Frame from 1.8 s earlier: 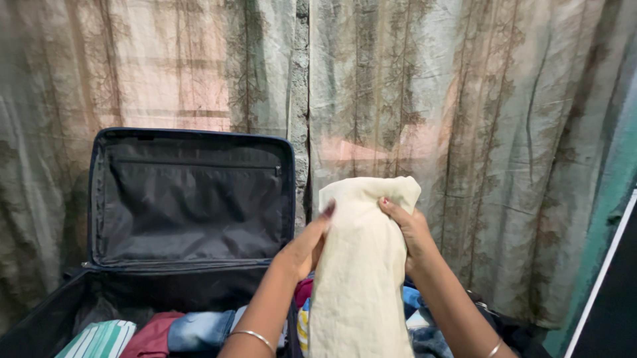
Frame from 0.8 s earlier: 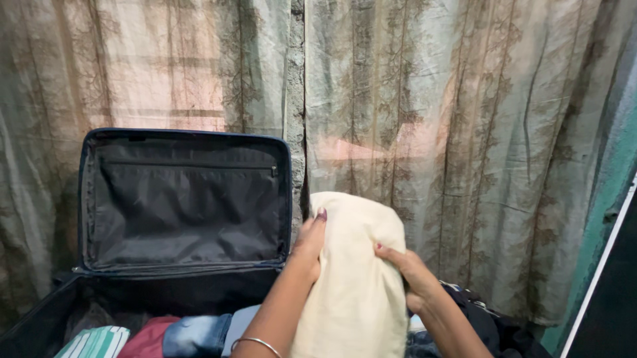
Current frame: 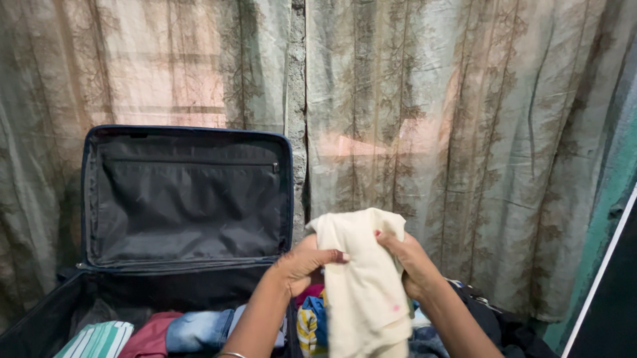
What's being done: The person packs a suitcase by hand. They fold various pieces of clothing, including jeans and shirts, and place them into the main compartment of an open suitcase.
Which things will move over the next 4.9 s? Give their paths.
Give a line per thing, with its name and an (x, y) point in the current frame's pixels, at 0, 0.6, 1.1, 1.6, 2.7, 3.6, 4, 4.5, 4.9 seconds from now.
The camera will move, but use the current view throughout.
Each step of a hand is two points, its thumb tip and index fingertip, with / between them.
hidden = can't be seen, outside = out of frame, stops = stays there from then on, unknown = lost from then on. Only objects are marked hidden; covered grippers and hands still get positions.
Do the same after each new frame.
cream garment: (364, 283) (360, 247) (357, 259) (366, 207) (319, 249) (325, 281) (338, 293) (344, 306) (353, 285)
left hand: (346, 257)/(351, 241) (337, 223)/(329, 204) (327, 223)/(323, 211) (299, 211)/(341, 211) (297, 226)/(326, 210) (311, 227)/(316, 224) (319, 251)/(326, 243) (323, 245)/(336, 249) (325, 254)/(350, 253)
right hand: (379, 235)/(369, 230) (392, 234)/(404, 220) (397, 254)/(390, 236) (324, 263)/(332, 232) (344, 220)/(335, 221) (345, 231)/(346, 233) (359, 218)/(357, 234) (368, 243)/(350, 253) (367, 222)/(352, 234)

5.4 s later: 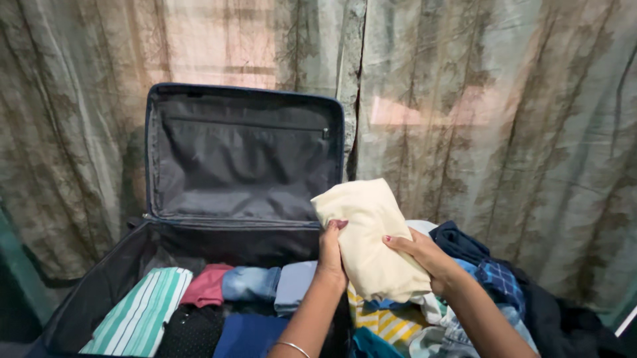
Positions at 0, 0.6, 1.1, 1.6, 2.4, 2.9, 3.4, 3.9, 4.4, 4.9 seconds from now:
cream garment: (372, 239) (288, 257) (275, 297) (276, 309) (306, 304) stops
blue and black shirt: (383, 302) (383, 302) (383, 302) (383, 302) (383, 302) (383, 302) (428, 268) (450, 270) (431, 239) (429, 208)
left hand: (334, 218)/(348, 218) (287, 231)/(291, 233) (283, 276)/(283, 286) (290, 283)/(288, 269) (292, 243)/(294, 247) (376, 251)/(374, 255) (407, 266)/(384, 256) (444, 205)/(424, 207) (392, 239)/(376, 234) (364, 178)/(359, 184)
right hand: (392, 234)/(381, 234) (313, 252)/(314, 255) (300, 304)/(322, 291) (292, 297)/(300, 281) (310, 244)/(314, 244) (409, 238)/(409, 243) (444, 273)/(445, 249) (444, 262)/(446, 252) (443, 182)/(430, 195) (462, 204)/(465, 200)

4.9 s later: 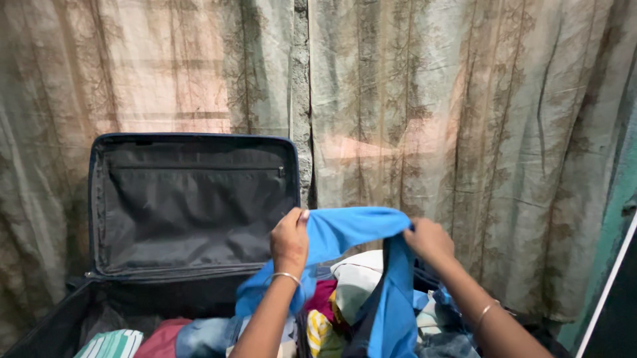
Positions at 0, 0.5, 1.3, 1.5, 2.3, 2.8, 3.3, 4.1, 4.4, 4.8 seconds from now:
blue and black shirt: (358, 234) (358, 285) (344, 281) (334, 281) (360, 280) (348, 266) (335, 249) (350, 280) (323, 261) (326, 260)
left hand: (308, 211)/(305, 218) (374, 256)/(349, 226) (334, 222)/(321, 226) (332, 212)/(326, 221) (347, 239)/(341, 247) (318, 179)/(321, 201) (317, 191)/(327, 201) (362, 265)/(375, 270) (347, 222)/(359, 221) (328, 205)/(340, 202)
right hand: (404, 228)/(408, 225) (384, 244)/(377, 237) (358, 266)/(360, 243) (341, 268)/(352, 258) (348, 221)/(348, 210) (402, 288)/(402, 284) (352, 250)/(366, 220) (345, 231)/(331, 217) (350, 298)/(323, 283) (387, 245)/(374, 261)

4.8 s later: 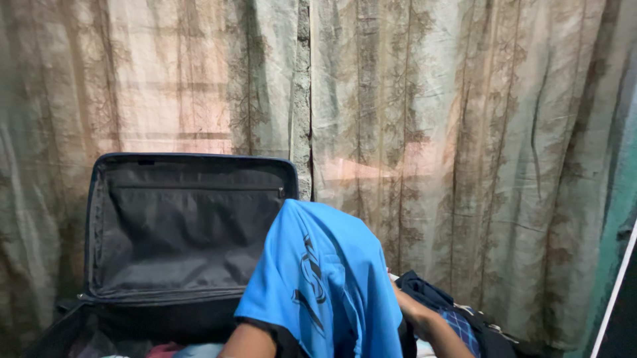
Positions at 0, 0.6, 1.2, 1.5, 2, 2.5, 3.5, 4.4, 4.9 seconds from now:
blue and black shirt: (328, 283) (361, 304) (373, 304) (381, 320) (403, 309) (376, 288) (364, 325) (369, 335) (373, 339)
left hand: (332, 228)/(343, 225) (329, 245)/(341, 241) (258, 298)/(272, 300) (310, 265)/(311, 274) (279, 221)/(260, 210) (269, 213)/(269, 195) (273, 250)/(274, 249) (357, 253)/(353, 252) (362, 254)/(363, 282)
right hand: (389, 268)/(376, 284) (425, 285)/(426, 295) (453, 195)/(443, 194) (434, 209)/(441, 202) (478, 249)/(469, 239) (491, 218)/(467, 200) (403, 233)/(410, 234) (366, 262)/(361, 259) (386, 267)/(382, 257)

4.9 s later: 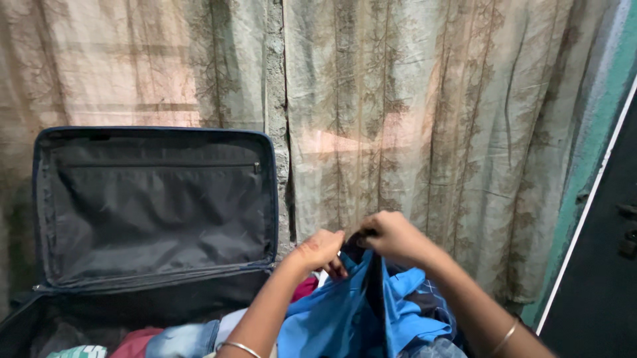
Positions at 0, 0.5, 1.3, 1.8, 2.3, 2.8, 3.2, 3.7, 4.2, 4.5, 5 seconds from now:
blue and black shirt: (353, 313) (382, 273) (349, 243) (343, 243) (326, 239) (336, 252) (342, 257) (332, 248) (344, 258) (335, 271) (336, 257)
left hand: (340, 230)/(342, 258) (348, 262)/(334, 269) (295, 207)/(255, 193) (289, 194)/(279, 173) (258, 163)/(255, 166) (305, 161)/(307, 164) (305, 168)/(300, 180) (285, 170)/(295, 175) (331, 214)/(339, 220) (310, 200)/(323, 213) (328, 240)/(328, 224)
right hand: (365, 242)/(361, 232) (402, 196)/(393, 188) (396, 148)/(390, 134) (407, 166)/(401, 158) (391, 159)/(388, 157) (336, 171)/(328, 175) (331, 183)/(336, 172) (349, 177)/(338, 188) (384, 180)/(351, 195) (347, 245)/(339, 240) (346, 239)/(335, 224)

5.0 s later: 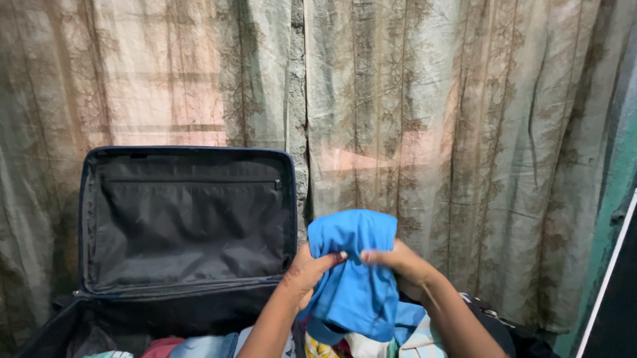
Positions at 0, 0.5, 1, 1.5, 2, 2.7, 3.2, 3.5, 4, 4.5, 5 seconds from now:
blue and black shirt: (353, 273) (349, 230) (349, 247) (337, 240) (319, 257) (329, 274) (279, 298) (255, 329) (259, 329) stops
left hand: (346, 257)/(346, 241) (338, 230)/(310, 206) (324, 219)/(320, 219) (307, 235)/(344, 228) (302, 246)/(325, 241) (296, 243)/(323, 250) (261, 286)/(266, 293) (241, 322)/(238, 320) (249, 348)/(235, 327) (257, 332)/(253, 317) (253, 332)/(247, 316)
right hand: (363, 257)/(352, 241) (368, 238)/(376, 214) (362, 239)/(370, 200) (340, 274)/(304, 232) (324, 275)/(315, 249) (346, 257)/(341, 264) (298, 292)/(297, 293) (277, 320)/(280, 317) (279, 334)/(282, 314) (262, 318)/(278, 300) (262, 329)/(279, 310)

